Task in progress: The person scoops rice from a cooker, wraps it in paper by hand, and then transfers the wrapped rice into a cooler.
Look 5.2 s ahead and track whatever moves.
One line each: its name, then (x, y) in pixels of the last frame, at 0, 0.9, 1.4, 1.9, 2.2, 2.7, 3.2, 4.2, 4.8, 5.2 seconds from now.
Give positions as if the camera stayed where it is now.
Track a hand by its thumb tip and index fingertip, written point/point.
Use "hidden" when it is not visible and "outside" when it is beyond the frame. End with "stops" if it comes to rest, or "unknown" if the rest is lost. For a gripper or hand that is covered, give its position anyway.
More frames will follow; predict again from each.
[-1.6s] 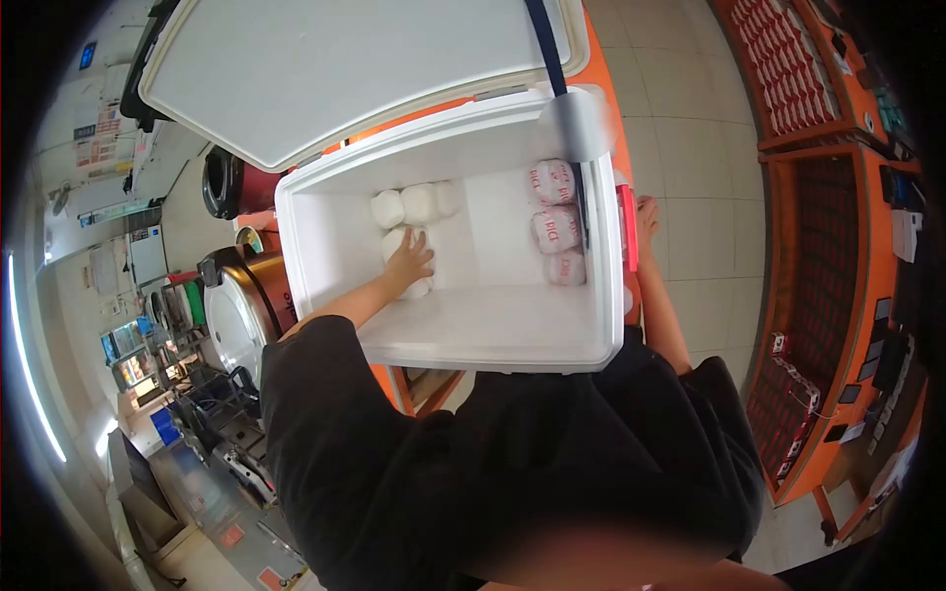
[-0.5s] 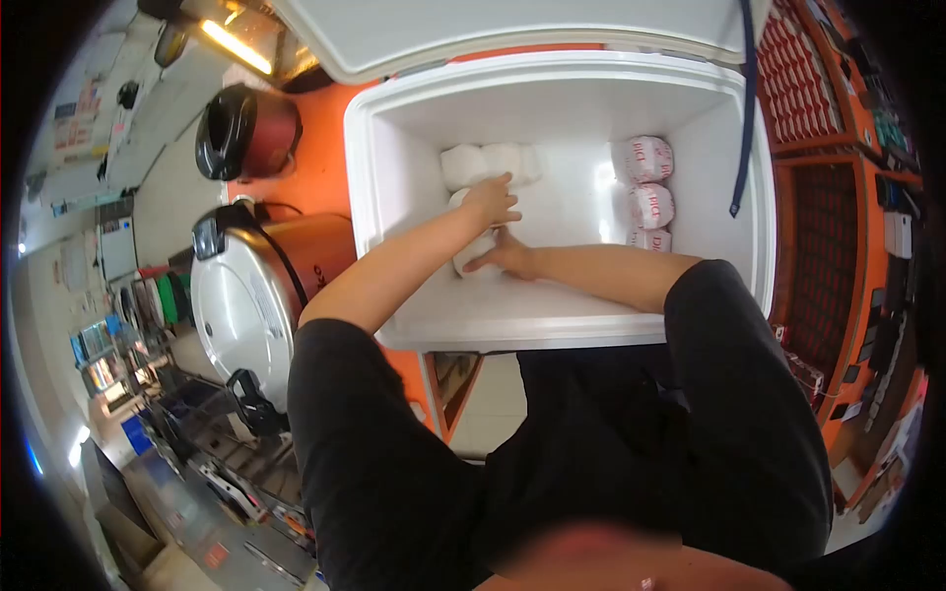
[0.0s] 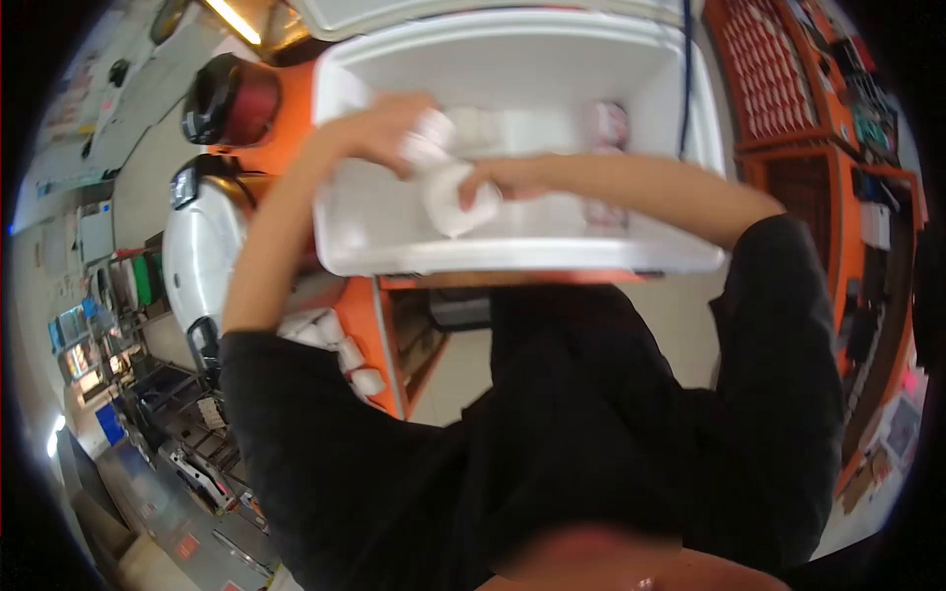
white wrapped rice ball: (427, 140) (503, 244) (529, 283) hidden hidden hidden hidden (506, 262) stops
white wrapped rice ball: (458, 199) (547, 259) (577, 281) hidden hidden hidden hidden (539, 260) stops
white wrapped rice ball: (425, 126) (425, 126) (425, 126) (425, 126) (425, 126) (425, 115) (428, 119) (512, 156) (378, 276) (392, 262)
pair of white wrapped rice balls: (473, 127) (473, 127) (473, 127) (473, 127) (473, 127) (472, 125) (492, 122) (784, 360) (445, 279) (451, 263)
left hand: (400, 172)/(432, 117) (565, 276)/(555, 257) (526, 271)/(521, 262) (503, 291)/(498, 282) (462, 151)/(477, 143) (445, 126)/(439, 110) (437, 121)/(438, 117) (492, 191)/(511, 118) (374, 275)/(372, 261) (395, 266)/(377, 244)
right hand: (468, 205)/(439, 188) (609, 269)/(608, 257) (597, 262)/(596, 255) (687, 286)/(669, 280) (488, 134)/(504, 128) (442, 125)/(483, 119) (488, 129)/(478, 105) (801, 369)/(793, 344) (444, 292)/(439, 259) (457, 259)/(468, 248)

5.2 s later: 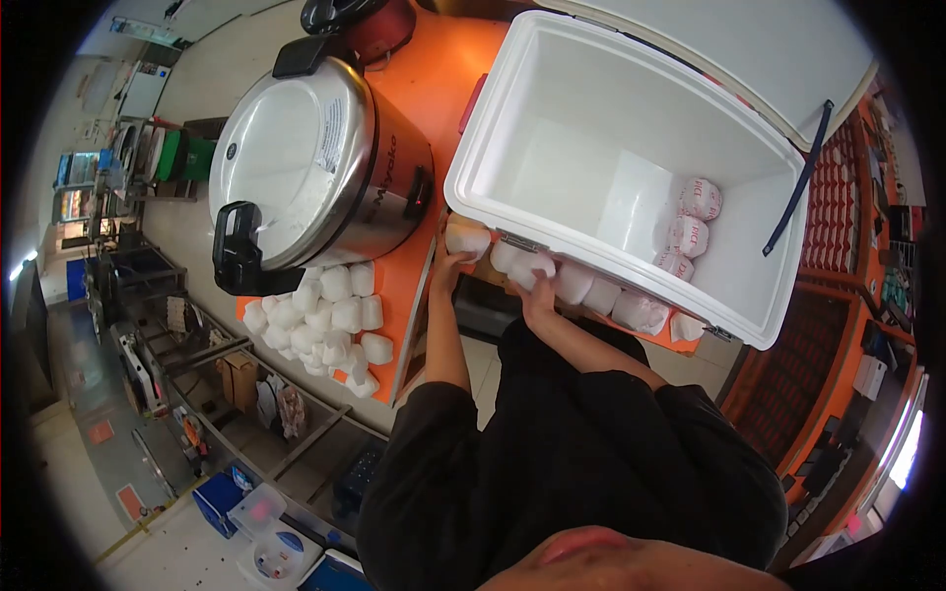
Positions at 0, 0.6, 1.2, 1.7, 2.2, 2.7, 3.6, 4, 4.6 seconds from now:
white wrapped rice ball: (377, 347) (377, 347) (377, 347) (375, 349) (404, 370) (556, 189) (524, 199) stops
white wrapped rice ball: (362, 384) (362, 384) (362, 384) (359, 375) (379, 379) (383, 389) (552, 116) (563, 179) hidden
white wrapped rice ball: hidden hidden hidden hidden (378, 345) (378, 345) (378, 345) (378, 345) (299, 348)
left hand: (473, 243)/(458, 215) (450, 237)/(442, 228) (412, 373)/(394, 369) (366, 371)/(334, 368) (376, 382)/(378, 361) (378, 389)/(379, 370) (347, 326)/(308, 317) (370, 346)/(353, 344) (339, 368)/(281, 353)
right hand: (532, 262)/(541, 258) (546, 281)/(555, 281) (614, 338)/(612, 333) (376, 372)/(356, 351) (381, 394)/(378, 365) (534, 175)/(576, 160) (549, 124)/(540, 100) (546, 162)/(562, 165) (319, 371)/(281, 304)

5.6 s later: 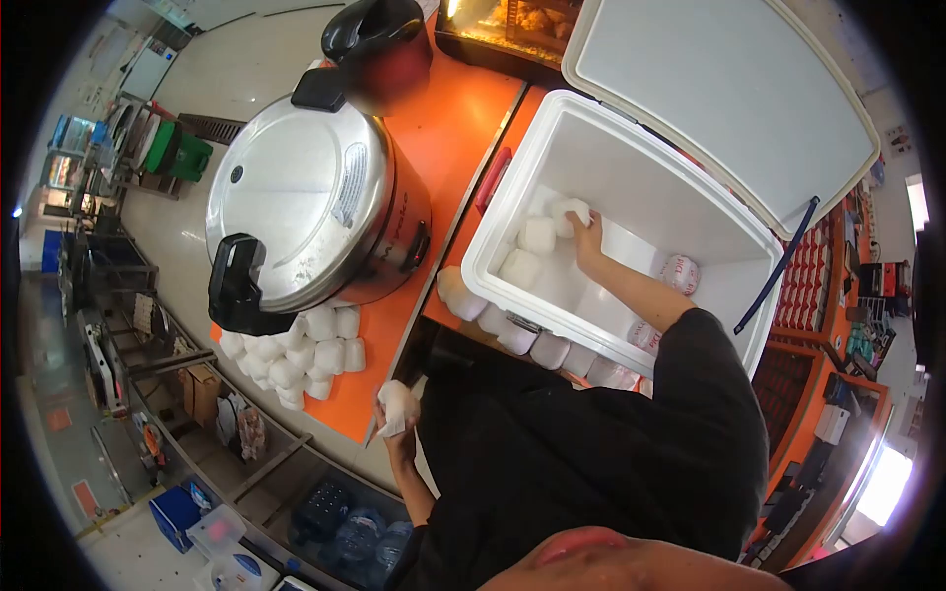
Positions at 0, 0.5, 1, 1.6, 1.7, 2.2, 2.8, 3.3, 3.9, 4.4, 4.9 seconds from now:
white wrapped rice ball: (571, 217) (549, 202) stops
white wrapped rice ball: (395, 406) (455, 373) (559, 247) (572, 286) (560, 286) hidden hidden hidden (559, 286) stops
white wrapped rice ball: hidden hidden hidden hidden hidden (324, 357) (328, 358) (550, 232) (564, 254) hidden hidden
white wrapped rice ball: (352, 355) (352, 355) (352, 355) (352, 355) (352, 355) (352, 355) (352, 355) (352, 355) (373, 347) (595, 213) (585, 217)
left hand: (415, 411)/(375, 388) (452, 410)/(433, 318) (588, 253)/(519, 175) (335, 371)/(331, 358) (327, 404)/(325, 393) (357, 414)/(361, 408) (341, 347)/(308, 347) (460, 356)/(416, 350) (386, 347)/(368, 335) (601, 268)/(588, 185) (352, 365)/(333, 355)
right hand: (572, 210)/(588, 203) (563, 187)/(567, 189) (568, 251)/(558, 193) (561, 261)/(566, 272) (566, 258)/(584, 268) (547, 273)/(550, 266) (565, 247)/(567, 245) (541, 265)/(558, 179) (583, 256)/(576, 229) (596, 230)/(577, 186) (567, 219)/(573, 226)

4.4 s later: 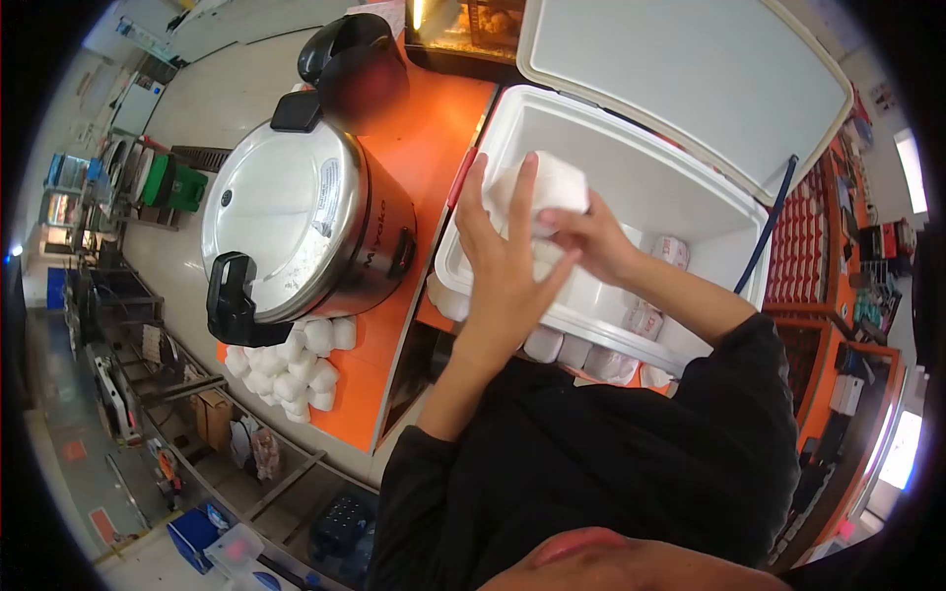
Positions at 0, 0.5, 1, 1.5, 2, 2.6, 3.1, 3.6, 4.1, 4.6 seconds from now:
white wrapped rice ball: (544, 192) (568, 210) stops
white wrapped rice ball: hidden hidden (280, 351) (342, 394) (601, 254) (578, 293) stops
white wrapped rice ball: hidden hidden hidden hidden (269, 351) (523, 270) (593, 259) (598, 251) hidden hidden
white wrapped rice ball: hidden hidden hidden hidden hidden hidden hidden hidden (308, 385) (296, 400)
white wrapped rice ball: hidden hidden hidden hidden hidden hidden hidden hidden (278, 394) (273, 445)
left hand: (558, 245)/(524, 163) (345, 369)/(327, 361) (301, 352)/(275, 330) (371, 414)/(324, 378) (287, 348)/(262, 341) (550, 298)/(511, 215) (464, 327)/(457, 297) (340, 408)/(311, 404) (299, 392)/(273, 378) (277, 454)/(273, 431)
right hand: (546, 208)/(528, 170) (549, 213)/(557, 220) (556, 189)/(558, 187) (355, 397)/(352, 353) (602, 241)/(609, 232) (572, 263)/(585, 250) (606, 261)/(596, 244) (597, 260)/(588, 235) (318, 387)/(302, 366) (292, 420)/(281, 392)

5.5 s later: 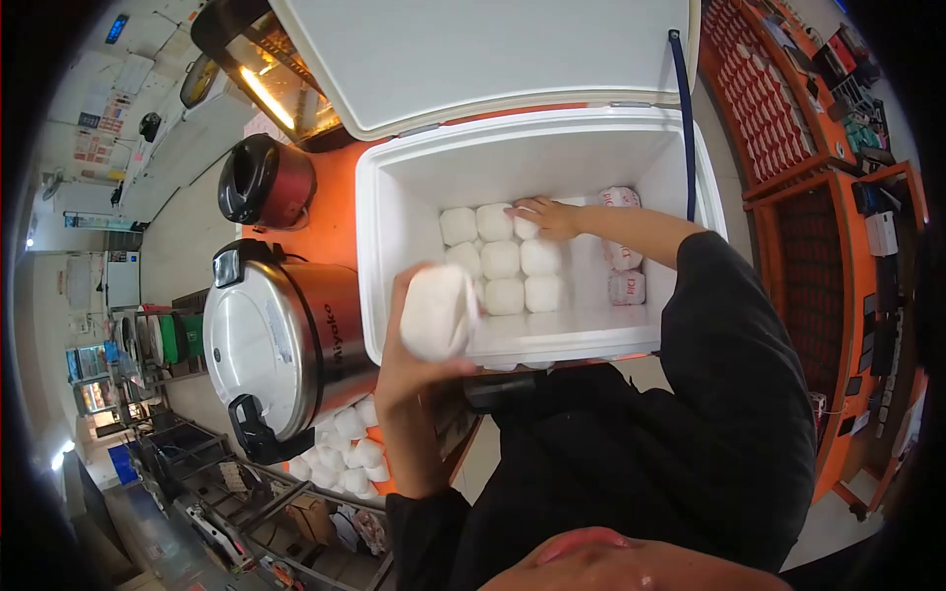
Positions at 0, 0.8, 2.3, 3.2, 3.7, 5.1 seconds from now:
white wrapped rice ball: (439, 310) (563, 245) hidden (581, 293) stops
white wrapped rice ball: hidden hidden (404, 364) (582, 252) stops
white wrapped rice ball: hidden hidden hidden (387, 450) (543, 194) hidden
white wrapped rice ball: hidden hidden hidden hidden (337, 482) (391, 486)
left hand: (480, 366)/(439, 260) (513, 245)/(505, 189) (386, 442)/(322, 447) (404, 468)/(381, 422) (448, 354)/(394, 328) (419, 477)/(396, 463)
right hand: (538, 231)/(504, 205) (566, 252)/(550, 249) (368, 427)/(356, 376) (581, 247)/(582, 233) (553, 204)/(536, 163) (375, 430)/(350, 418)

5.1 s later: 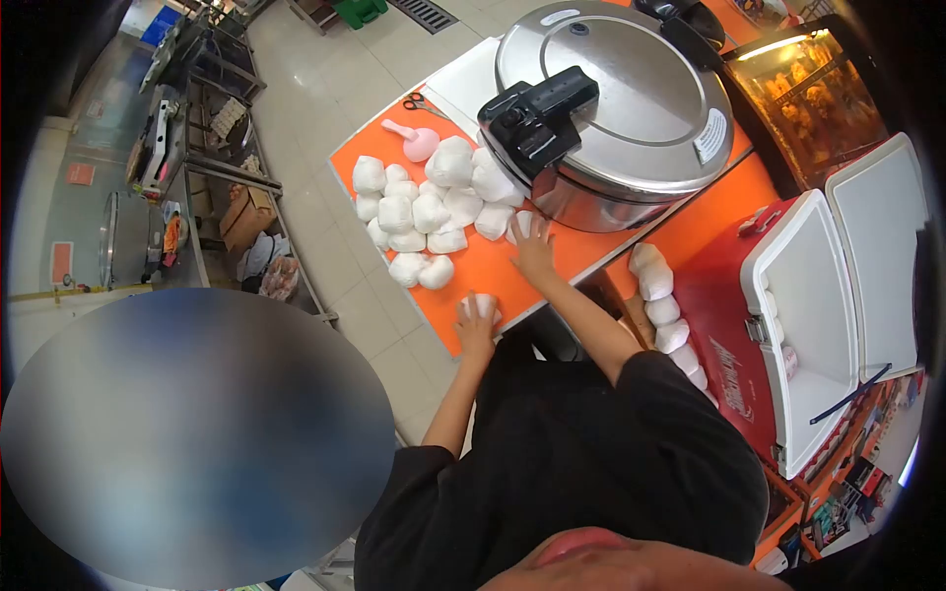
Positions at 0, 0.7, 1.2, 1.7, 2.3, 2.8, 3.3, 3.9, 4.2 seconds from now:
white wrapped rice ball: (526, 229) (848, 342) (792, 300) (764, 270) (762, 268) (753, 270) hidden hidden hidden
white wrapped rice ball: (479, 310) (618, 347) (785, 308) (727, 276) (718, 291) (823, 320) hidden hidden hidden
white wrapped rice ball: (436, 272) hidden hidden hidden hidden hidden (440, 274) (483, 306) (477, 335)
white wrapped rice ball: (451, 163) (451, 163) (451, 163) (451, 163) (451, 163) (451, 163) (451, 163) (440, 160) (432, 206)
left hand: (488, 327)/(493, 295) (594, 377)/(612, 323) (759, 296)/(785, 300) (704, 285)/(727, 273) (705, 291)/(728, 282) (823, 299)/(829, 294) (446, 298)/(433, 263) (482, 302)/(468, 278) (472, 343)/(482, 326)
right hand: (514, 249)/(516, 215) (837, 356)/(844, 311) (786, 306)/(789, 287) (748, 275)/(768, 253) (748, 273)/(765, 251) (734, 272)/(752, 253) (762, 284)/(754, 281) (427, 179)/(434, 142) (417, 223)/(415, 203)

